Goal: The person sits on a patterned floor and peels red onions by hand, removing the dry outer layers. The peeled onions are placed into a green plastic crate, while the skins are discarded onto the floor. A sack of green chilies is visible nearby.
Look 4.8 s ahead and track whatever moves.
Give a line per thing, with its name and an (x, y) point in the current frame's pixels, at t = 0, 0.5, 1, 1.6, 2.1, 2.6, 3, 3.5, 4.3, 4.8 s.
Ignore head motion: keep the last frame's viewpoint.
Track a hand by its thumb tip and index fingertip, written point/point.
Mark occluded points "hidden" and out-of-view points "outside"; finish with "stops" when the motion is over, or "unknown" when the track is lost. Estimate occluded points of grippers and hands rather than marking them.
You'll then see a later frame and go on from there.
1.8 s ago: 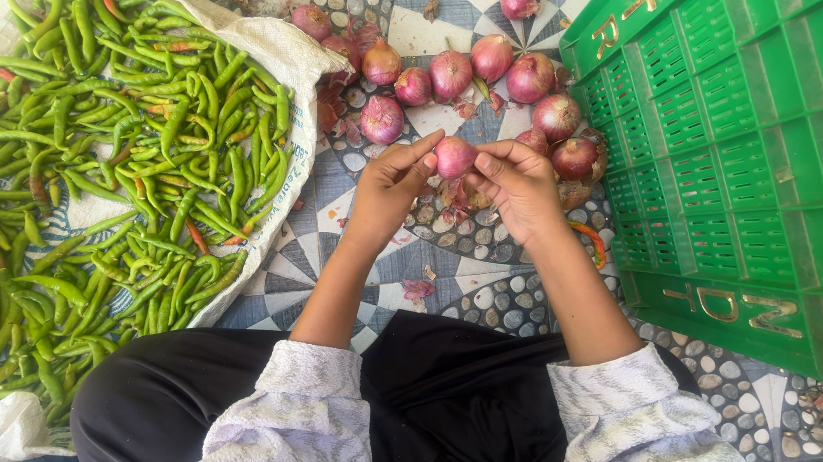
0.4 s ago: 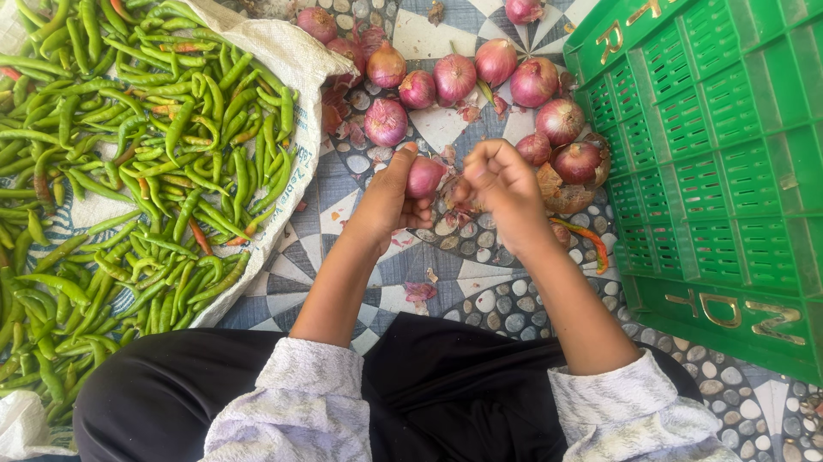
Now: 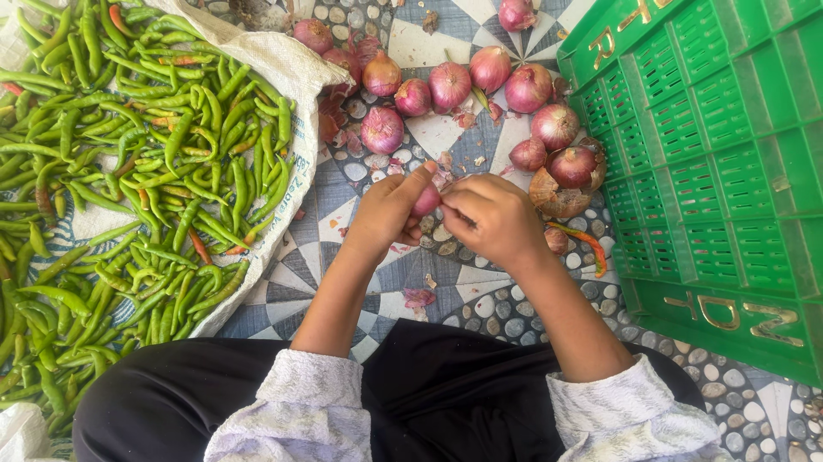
small pink onion: (426, 198) (440, 195) (437, 182) (599, 158) (422, 200) (326, 224) (325, 315) (473, 191) (452, 154) outside
left hand: (428, 165)/(421, 206) (447, 190)/(448, 187) (445, 210)/(432, 163) (504, 264)/(513, 185) (514, 295)/(522, 229) (497, 408)/(525, 356) outside/(553, 435) (482, 217)/(478, 185) (449, 162)/(459, 145) (438, 162)/(405, 119)
right hand: (445, 204)/(448, 198) (480, 184)/(479, 194) (461, 182)/(454, 160) (632, 136)/(593, 154) (662, 127)/(583, 123) (461, 190)/(462, 176) (329, 303)/(300, 280) (466, 203)/(460, 178) (528, 147)/(519, 146) (746, 119)/(667, 64)

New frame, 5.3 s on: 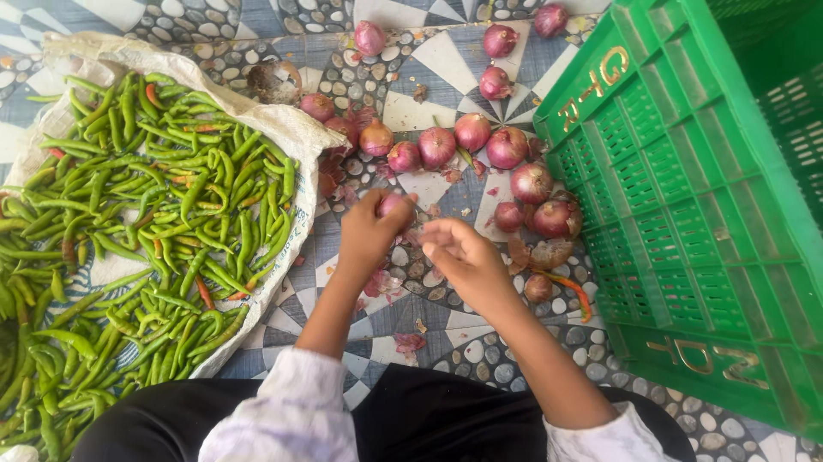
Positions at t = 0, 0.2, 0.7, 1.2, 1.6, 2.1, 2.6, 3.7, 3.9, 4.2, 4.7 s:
large pink-purple onion: (393, 209) (424, 233) (429, 225) (442, 218) (425, 230) (422, 245) (423, 224) (411, 221) (413, 225) (429, 218) (419, 230)
left hand: (403, 201)/(395, 201) (407, 218)/(418, 222) (419, 232)/(417, 211) (419, 225)/(415, 212) (443, 245)/(435, 208) (410, 213)/(403, 206) (452, 249)/(427, 196) (419, 246)/(405, 217) (417, 246)/(402, 225) (422, 236)/(407, 220) (417, 232)/(411, 237)
right hand: (426, 246)/(422, 223) (416, 250)/(417, 214) (430, 257)/(434, 202) (485, 231)/(445, 197) (450, 261)/(445, 201) (441, 270)/(426, 213) (439, 242)/(441, 208) (423, 256)/(427, 195) (422, 260)/(425, 198) (430, 251)/(437, 195) (420, 261)/(428, 202)

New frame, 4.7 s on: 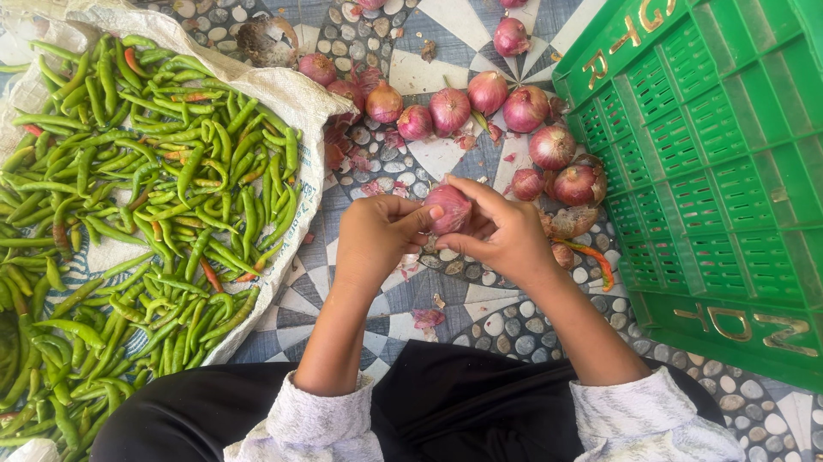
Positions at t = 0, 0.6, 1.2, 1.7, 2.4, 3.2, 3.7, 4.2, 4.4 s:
large pink-purple onion: (446, 209) (453, 206) (577, 166) outside hidden hidden hidden hidden hidden
red onion: (414, 122) (414, 122) (414, 122) (414, 122) (414, 122) (414, 122) (380, 184) (335, 307) (335, 307)
red onion: (450, 110) (450, 110) (450, 110) (450, 110) (450, 110) (450, 110) (412, 161) (370, 347) (370, 347)
red onion: (487, 92) (487, 92) (487, 92) (487, 92) (487, 92) (487, 92) (457, 192) (417, 365) (417, 365)
red onion: outside outside outside outside outside outside (473, 120) (424, 320) (424, 320)
pink-red onion: outside outside outside outside outside outside outside (379, 5) (365, 45)
small red onion: hidden hidden outside outside outside outside outside (641, 5) (572, 62)
left hand: (439, 211)/(430, 215) (448, 226)/(442, 199) (410, 190)/(409, 189) (292, 228)/(281, 228) (377, 262)/(380, 238) (377, 53)/outside (430, 83)/(368, 37) (406, 47)/(393, 2) (401, 76)/(394, 45)
right hand: (442, 242)/(451, 177) (444, 236)/(455, 180) (583, 175)/(594, 135) outside (415, 143)/(411, 125) outside (426, 115)/(435, 83) outside (559, 42)/(593, 13)

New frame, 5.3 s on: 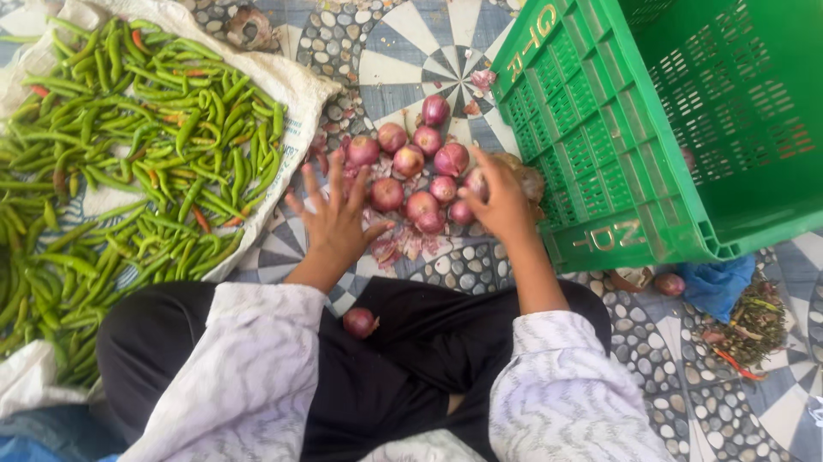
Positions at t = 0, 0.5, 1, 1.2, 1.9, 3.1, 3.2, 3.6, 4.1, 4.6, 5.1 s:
small purple onion: hidden hidden hidden hidden (492, 175) (442, 192) (442, 193) (446, 193) (443, 189) (450, 197) (445, 188)
pale-streaked red onion: (478, 182) (481, 165) stops
dark red onion: hidden (522, 194) (511, 154) stops
red onion: hidden hidden (381, 290) (373, 258) (380, 176) (425, 182) stops
left hand: (392, 232)/(364, 165) (413, 320)/(411, 295) (402, 230)/(397, 227) (375, 215)/(385, 224) (367, 200)/(374, 210) (448, 206)/(440, 170) (448, 206)/(441, 171) (454, 205)/(442, 177) (440, 196)/(434, 196) (449, 201)/(448, 190) (441, 198)/(439, 182)
right hand: (464, 192)/(473, 150) (522, 210)/(542, 188) (501, 222)/(494, 206) (487, 219)/(489, 201) (491, 179)/(491, 164) (460, 186)/(458, 184) (459, 187)/(458, 186) (464, 182)/(463, 179) (451, 198)/(449, 177) (464, 189)/(460, 183) (462, 183)/(454, 177)

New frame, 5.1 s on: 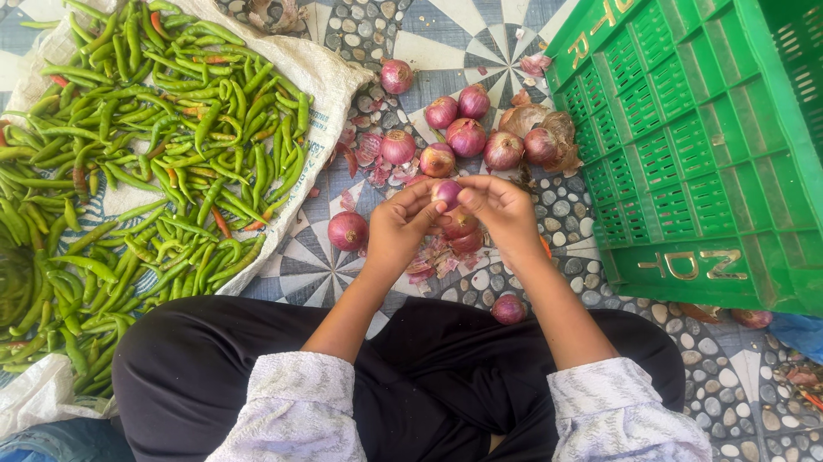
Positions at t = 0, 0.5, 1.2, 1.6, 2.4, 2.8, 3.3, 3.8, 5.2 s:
small purple onion: (447, 194) (455, 204) (459, 207) (487, 193) (458, 197) (458, 197) (456, 196) (444, 192) (445, 200)
left hand: (442, 205)/(442, 182) (445, 207)/(455, 189) (464, 227)/(459, 188) (432, 190)/(444, 181) (445, 203)/(453, 181) (450, 208)/(452, 186) (440, 200)/(447, 185) (448, 213)/(437, 169) (445, 223)/(443, 176)
right hand: (467, 192)/(461, 180) (475, 196)/(472, 201) (479, 185)/(476, 200) (503, 174)/(499, 183) (458, 207)/(467, 199) (457, 208)/(471, 198) (462, 208)/(472, 204) (465, 199)/(461, 198) (458, 209)/(463, 203)

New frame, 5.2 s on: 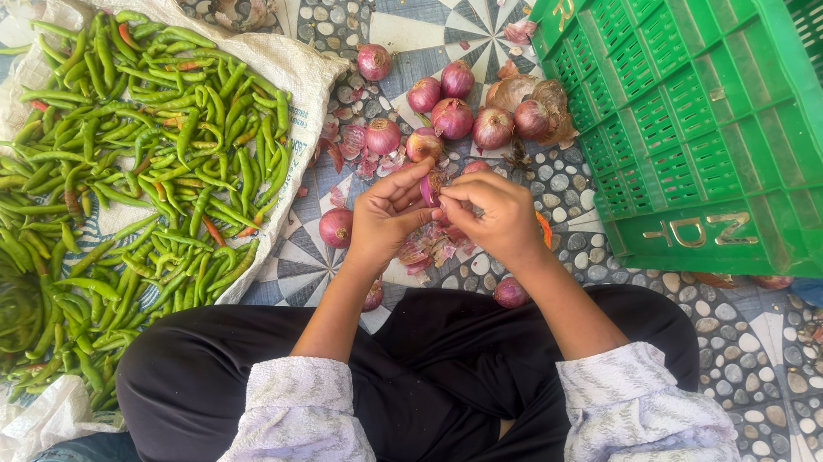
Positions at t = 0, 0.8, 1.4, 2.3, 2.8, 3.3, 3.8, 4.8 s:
left hand: (435, 213)/(428, 165) (435, 220)/(436, 175) (422, 196)/(429, 169) (430, 201)/(434, 188) (403, 178)/(408, 171) (422, 193)/(422, 180) (405, 176)/(415, 181) (424, 186)/(428, 192)
right hand: (444, 199)/(448, 192) (469, 186)/(477, 179) (455, 184)/(454, 167) (444, 203)/(449, 188) (450, 196)/(456, 182) (449, 194)/(446, 172) (464, 185)/(459, 176) (454, 192)/(451, 168)

